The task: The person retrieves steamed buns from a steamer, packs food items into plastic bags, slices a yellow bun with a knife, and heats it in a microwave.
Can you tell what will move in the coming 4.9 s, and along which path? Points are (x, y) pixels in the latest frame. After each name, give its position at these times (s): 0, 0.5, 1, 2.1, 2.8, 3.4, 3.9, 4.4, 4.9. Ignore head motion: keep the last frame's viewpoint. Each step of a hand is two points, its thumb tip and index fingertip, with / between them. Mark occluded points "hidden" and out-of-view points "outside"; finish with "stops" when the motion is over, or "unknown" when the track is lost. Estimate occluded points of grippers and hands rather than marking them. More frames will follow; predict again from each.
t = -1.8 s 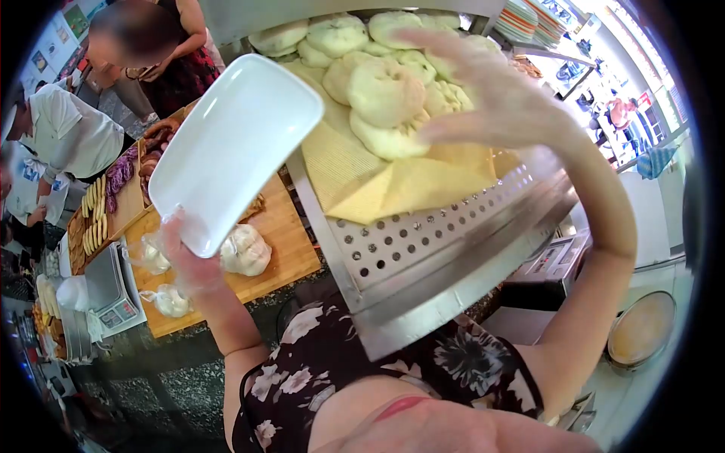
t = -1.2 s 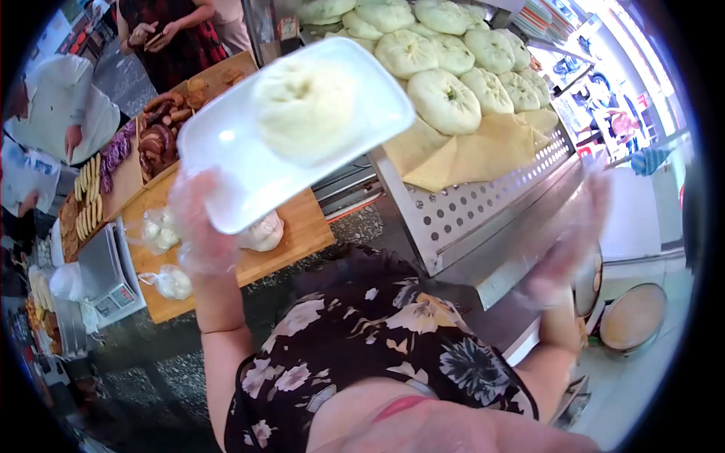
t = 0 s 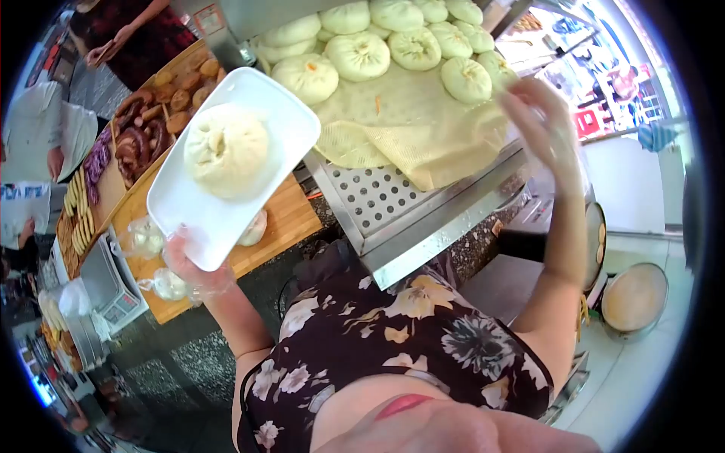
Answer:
white rectangular plate: (232, 164) (324, 146) (190, 197) (94, 283) (94, 276) stops
perforated metal steamer drawer: (402, 130) (402, 130) (381, 102) hidden hidden hidden hidden hidden hidden
white pleated steamed bun: (227, 149) (212, 157) (196, 166) (92, 277) (92, 270) stops
steamed bun with orange spot: (306, 76) (374, 111) (204, 207) (102, 285) stops
clear bag of white buns: (253, 228) (253, 228) (253, 228) (253, 228) (253, 228) (243, 218) (177, 250) (153, 263) (156, 260)
left hand: (176, 230)/(177, 198) (291, 173)/(281, 124) (169, 254)/(157, 207) (103, 296)/(96, 292) (152, 305)/(141, 291) (153, 284)/(144, 270) (134, 312)/(128, 304) (118, 350)/(113, 344) (107, 367)/(112, 367)
right hand: (503, 98)/(509, 86) (374, 153)/(341, 66) (417, 210)/(464, 145) (135, 295)/(139, 292) (193, 264)/(192, 255) (218, 225)/(230, 216) (147, 253)/(153, 246) (116, 283)/(112, 274) (112, 353)/(113, 350)

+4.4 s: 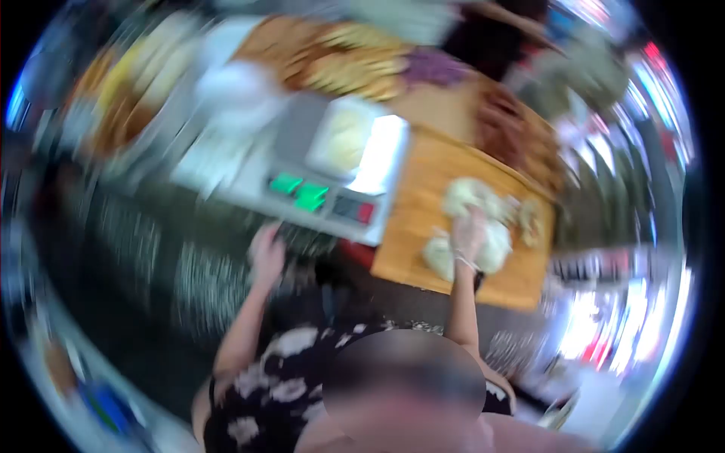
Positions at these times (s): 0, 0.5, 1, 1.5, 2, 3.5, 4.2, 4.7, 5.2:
clear bag of pleated buns: (470, 198) (470, 198) (470, 198) (470, 198) (470, 198) (485, 203) (482, 194) (485, 193) (496, 187)
large clear plastic bag: hidden hidden (108, 158) (121, 211) (161, 222) (401, 227) (457, 192) stops
left hand: (279, 243)/(280, 229) (134, 197)/(139, 203) (102, 171)/(98, 171) (122, 219)/(122, 218) (136, 225)/(141, 228) (397, 208)/(387, 202) (486, 201)/(474, 185) (465, 196)/(470, 187) (483, 188)/(479, 179)
right hand: (460, 218)/(466, 206) (222, 220)/(224, 218) (193, 229)/(197, 229) (114, 202)/(120, 205) (155, 219)/(167, 195) (510, 212)/(525, 211) (497, 198)/(504, 204) (503, 205)/(498, 205) (502, 195)/(495, 184)

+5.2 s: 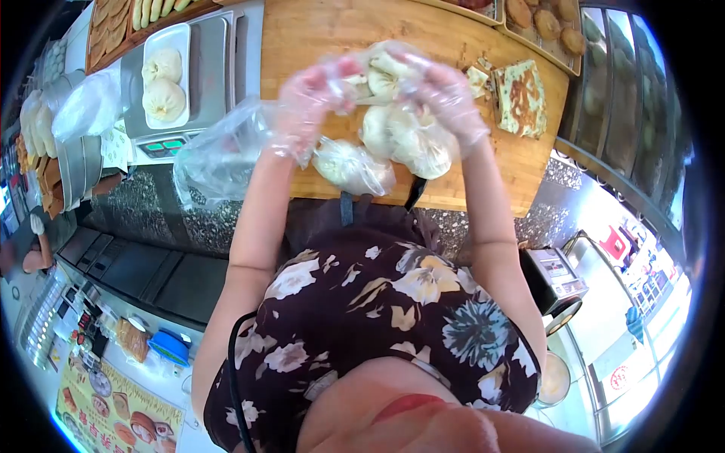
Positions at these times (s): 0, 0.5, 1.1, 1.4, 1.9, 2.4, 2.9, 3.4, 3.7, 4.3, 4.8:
clear bag of pleated buns: (379, 74) (374, 64) (363, 72) (425, 34) (372, 48) (369, 66) (376, 67) (383, 67) stops
small clear bag of buns: (353, 166) (353, 166) (353, 166) (353, 166) (353, 166) (353, 166) (353, 166) (368, 168) (421, 167) (386, 191) (331, 164)
large clear plastic bag: (227, 153) (227, 153) (205, 193) (237, 174) (343, 76) (360, 75) (330, 91) (323, 89) (349, 63) stops
left hand: (347, 82)/(346, 60) (352, 73)/(363, 64) (196, 165)/(150, 177) (228, 168)/(227, 158) (294, 60)/(297, 55) (312, 38)/(318, 28) (278, 69)/(273, 63) (278, 95)/(280, 88) (335, 164)/(333, 118) (353, 182)/(348, 162) (266, 114)/(246, 103)
right hand: (402, 86)/(394, 57) (400, 73)/(388, 58) (393, 70)/(380, 56) (472, 63)/(461, 38) (380, 55)/(392, 49) (371, 50)/(388, 51) (386, 70)/(404, 63) (387, 183)/(387, 171) (479, 211)/(481, 170) (421, 182)/(414, 151) (337, 158)/(337, 125)

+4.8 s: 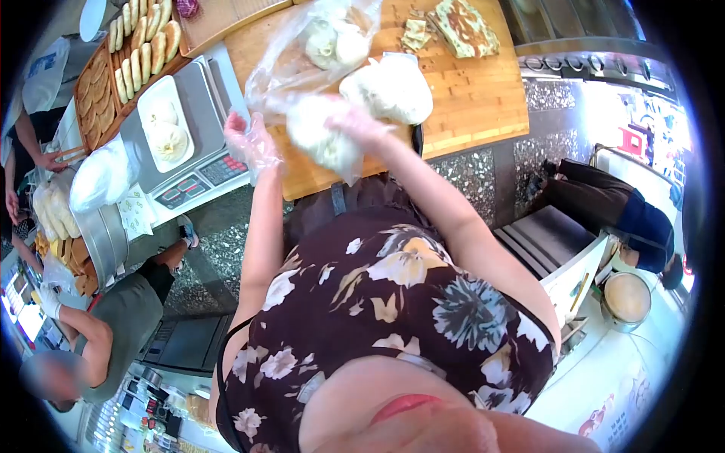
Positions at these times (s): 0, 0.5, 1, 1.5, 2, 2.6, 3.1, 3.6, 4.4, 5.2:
clear bag of pleated buns: (335, 41) (335, 41) (335, 41) (335, 41) (335, 41) (318, 43) (304, 46) (326, 42) (326, 42) hidden
small clear bag of buns: (324, 133) (313, 140) (313, 140) (313, 140) (313, 140) (313, 140) (313, 140) (312, 144) (375, 83) (287, 20)
clear bag of white buns: (390, 89) (402, 95) (365, 117) (365, 117) (361, 94) (335, 68) (266, 70) (270, 80) (270, 80) hidden
large clear plastic bag: (310, 54) (305, 68) (305, 68) (305, 68) (305, 68) (291, 51) (264, 71) (271, 67) (271, 67) (304, 23)
left hand: (256, 116)/(237, 114) (389, 82)/(381, 75) (355, 158)/(364, 153) (347, 161)/(359, 153) (378, 118)/(384, 114) (278, 98)/(275, 101) (204, 73)/(210, 69) (248, 122)/(254, 119) (367, 96)/(362, 77) (248, 69)/(255, 70)
right hand: (325, 123)/(315, 100) (423, 121)/(394, 126) (412, 132)/(392, 131) (400, 131)/(406, 110) (385, 113)/(380, 92) (326, 30)/(334, 28) (310, 45)/(313, 31) (319, 144)/(316, 120) (416, 86)/(398, 74) (300, 24)/outside

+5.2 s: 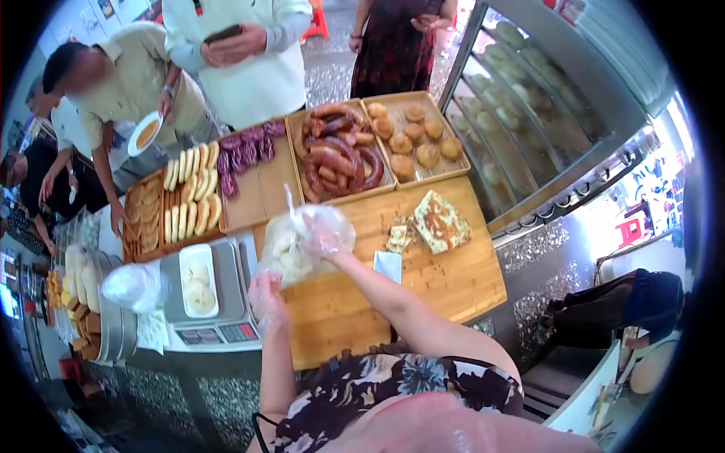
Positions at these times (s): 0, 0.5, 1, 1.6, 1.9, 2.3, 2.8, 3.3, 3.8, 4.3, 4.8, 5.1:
large clear plastic bag: (306, 242) (293, 254) (290, 295) (306, 280) (308, 283) (309, 284) (306, 282) (321, 237) (318, 240) (324, 237) stops
whitish bag of plastic containers: (135, 287) (135, 287) (135, 287) (135, 287) (135, 287) (135, 287) (135, 287) (135, 287) (135, 287) (135, 287) (127, 287) (121, 281)
left hand: (265, 274)/(270, 276) (258, 287)/(265, 291) (271, 295)/(278, 275) (298, 317)/(300, 312) (257, 312)/(263, 309) (317, 317)/(317, 305) (326, 305)/(324, 298) (284, 319)/(278, 302) (128, 307)/(120, 301) (95, 328)/(100, 322) (99, 302)/(98, 291) (105, 307)/(98, 294)
right hand: (306, 237)/(310, 212) (328, 211)/(321, 217) (289, 278)/(279, 265) (313, 302)/(304, 296) (344, 284)/(344, 287) (309, 309)/(299, 302) (313, 284)/(308, 289) (299, 226)/(303, 235) (266, 250)/(281, 234) (115, 276)/(122, 275) (101, 279)/(112, 272) (106, 277)/(110, 275)

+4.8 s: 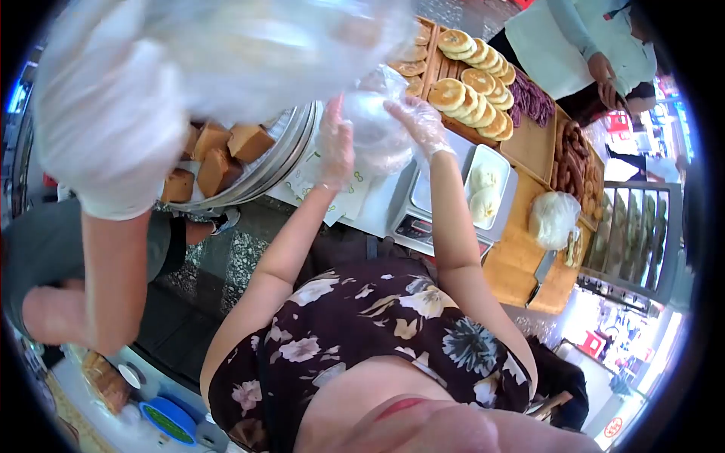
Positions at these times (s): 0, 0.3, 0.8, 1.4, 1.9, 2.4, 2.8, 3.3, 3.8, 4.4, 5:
whitish bag of plastic containers: (374, 125) (387, 114) (388, 120) (381, 128) (376, 128) (374, 129) (374, 129) (374, 129) (374, 129) (374, 129) hidden
round yellow bun: hidden (149, 72) (149, 72) (149, 72) (149, 72) (154, 75) (140, 77) (226, 76) (464, 227) (585, 255) (616, 345)
left hand: (346, 125)/(336, 101) (376, 147)/(356, 111) (378, 148)/(337, 86) (371, 149)/(340, 115) (310, 148)/(299, 113) (154, 62)/(135, 72) (141, 65)/(141, 65) (208, 110)/(202, 84) (487, 263)/(446, 208) (595, 267)/(576, 269) (618, 350)/(614, 358)
right hand: (397, 99)/(401, 99) (432, 113)/(437, 115) (420, 117)/(425, 103) (412, 117)/(411, 113) (409, 119)/(407, 115) (442, 143)/(445, 144) (446, 169)/(452, 164) (514, 285)/(513, 281) (528, 272)/(528, 271) (647, 319)/(649, 319) (647, 273)/(649, 272)

